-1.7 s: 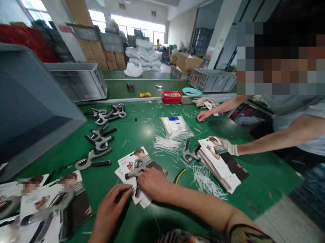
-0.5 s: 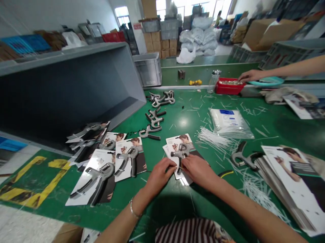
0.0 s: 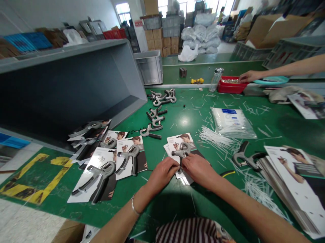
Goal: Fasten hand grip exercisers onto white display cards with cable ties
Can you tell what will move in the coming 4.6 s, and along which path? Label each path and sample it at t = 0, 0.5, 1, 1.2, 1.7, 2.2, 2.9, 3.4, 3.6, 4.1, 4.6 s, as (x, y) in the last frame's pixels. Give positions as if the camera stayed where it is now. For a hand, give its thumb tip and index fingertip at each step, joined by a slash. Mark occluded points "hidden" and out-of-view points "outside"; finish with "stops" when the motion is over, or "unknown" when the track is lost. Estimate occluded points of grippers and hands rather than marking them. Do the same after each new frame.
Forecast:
grey hand grip exerciser: (182, 152) (182, 151) (183, 151) (183, 150) (179, 151) (183, 148) (182, 149) (171, 137) (169, 138) (164, 140) (106, 153)
white printed display card: (185, 151) (186, 151) (187, 151) (187, 151) (178, 156) (183, 152) (182, 152) (171, 142) (169, 141) (163, 145) (105, 158)
yellow-handled cutting pliers: (226, 174) (226, 174) (226, 174) (226, 174) (226, 174) (228, 174) (194, 154) (191, 169) (188, 169) (186, 203) (222, 180)
left hand: (179, 168)/(179, 169) (179, 168)/(181, 168) (178, 165)/(177, 162) (181, 173)/(176, 161) (164, 158)/(163, 154) (179, 156)/(176, 149) (178, 156)/(176, 150) (171, 150)/(169, 144) (171, 151)/(168, 144) (161, 152)/(158, 148) (167, 157)/(162, 150)
right hand: (183, 165)/(185, 167) (181, 165)/(184, 167) (181, 167)/(182, 169) (180, 167)/(181, 170) (220, 195)/(214, 168) (231, 181)/(222, 183) (201, 157)/(196, 150) (192, 178)/(190, 163) (189, 175)/(189, 159) (190, 203)/(183, 191) (217, 147)/(217, 148)

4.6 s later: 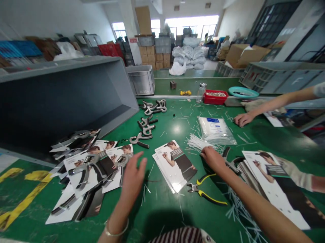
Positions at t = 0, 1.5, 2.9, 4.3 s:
white printed display card: (176, 165) (160, 167) (164, 169) (162, 171)
white cable tie: hidden (177, 154) (169, 166) (168, 167)
left hand: (155, 165)/(151, 158) (154, 166)/(153, 161) (158, 172)/(162, 171) (159, 171)/(157, 163)
right hand: (203, 153)/(203, 154) (174, 156)/(174, 156) (169, 166)/(166, 166) (174, 166)/(172, 167)

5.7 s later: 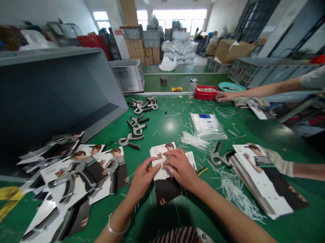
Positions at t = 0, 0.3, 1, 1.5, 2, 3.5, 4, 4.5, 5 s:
grey hand grip exerciser: (129, 141) (129, 141) (129, 141) (129, 141) (129, 141) (133, 134) (163, 142) (171, 159) (166, 160)
white printed display card: (167, 180) (171, 180) (171, 180) (170, 182) (169, 184) (172, 165) (167, 165) stops
white cable tie: (164, 157) (171, 153) (163, 159) (158, 164) (155, 163) hidden hidden hidden hidden
left hand: (162, 165)/(162, 158) (158, 166)/(160, 164) (153, 173)/(158, 172) (159, 173)/(155, 165) (152, 165)/(151, 162) (135, 135)/(134, 133) (160, 156)/(165, 148) (165, 174)/(170, 171) (156, 155)/(159, 154)
right hand: (168, 165)/(165, 165) (168, 159)/(168, 160) (162, 161)/(161, 162) (160, 172)/(159, 166) (161, 169)/(160, 170) (168, 175)/(162, 176) (171, 147)/(171, 150) (179, 157)/(179, 152) (189, 123)/(186, 119)

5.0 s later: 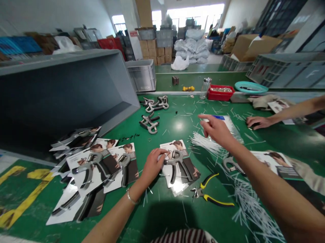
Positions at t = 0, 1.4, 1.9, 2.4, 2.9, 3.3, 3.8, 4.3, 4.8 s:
left hand: (166, 154)/(169, 153) (177, 160)/(177, 159) (175, 159)/(176, 159) (176, 160)/(177, 160) (177, 158)/(177, 161) (184, 182)/(184, 182) (167, 180)/(169, 178) (170, 176)/(172, 176) (170, 176)/(171, 177)
right hand: (202, 124)/(199, 120) (178, 162)/(179, 164) (178, 165)/(180, 170) (178, 165)/(179, 169) (180, 163)/(179, 163) (182, 162)/(181, 163) (181, 177)/(179, 179) (174, 175)/(176, 177) (174, 176)/(177, 179)

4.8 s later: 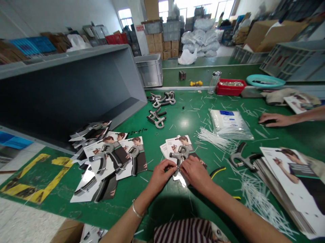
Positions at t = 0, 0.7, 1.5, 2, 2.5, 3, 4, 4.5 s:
yellow-handled cutting pliers: (215, 175) (215, 175) (215, 181) (203, 161) (196, 158) (192, 178) (183, 206) (205, 188)
grey hand grip exerciser: (181, 154) (183, 155) (187, 152) (188, 151) (185, 150) (180, 143) (173, 139) (81, 161)
white printed display card: (183, 155) (183, 155) (183, 157) (184, 156) (182, 155) (179, 147) (175, 143) (83, 154)
left hand: (176, 167)/(177, 168) (179, 171)/(177, 170) (173, 157)/(173, 157) (175, 158)/(173, 156) (175, 158)/(173, 156) (170, 154)/(170, 154) (159, 154)/(155, 151) unknown
right hand: (180, 167)/(182, 170) (182, 168)/(183, 171) (223, 189)/(218, 184) (204, 167)/(198, 153) (202, 163)/(196, 147) (193, 184)/(188, 177) (188, 211)/(180, 194) (214, 143)/(213, 143)

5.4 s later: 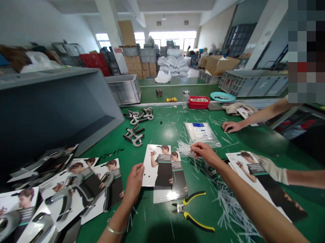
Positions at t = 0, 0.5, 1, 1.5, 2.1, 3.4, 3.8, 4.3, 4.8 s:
white printed display card: (158, 166) (143, 183) (142, 181) (143, 175) (151, 180) (150, 185) (149, 185) (150, 184) (156, 180)
white cable tie: (193, 153) (178, 164) (169, 167) (160, 170) (160, 174) (158, 176) (157, 176) (158, 182) hidden
left hand: (146, 165)/(144, 164) (148, 181)/(146, 175) (143, 173)/(148, 170) (143, 170)/(147, 168) (152, 185)/(154, 177) (151, 191)/(157, 189) (150, 187)/(152, 183) (149, 184)/(146, 175) (152, 180)/(150, 174)
right hand: (192, 146)/(191, 148) (179, 152)/(181, 153) (169, 166)/(169, 164) (163, 170)/(162, 169) (160, 175)/(158, 174) (160, 175)/(157, 175) (160, 176)/(156, 176) (162, 178)/(160, 181) (190, 157)/(190, 158)

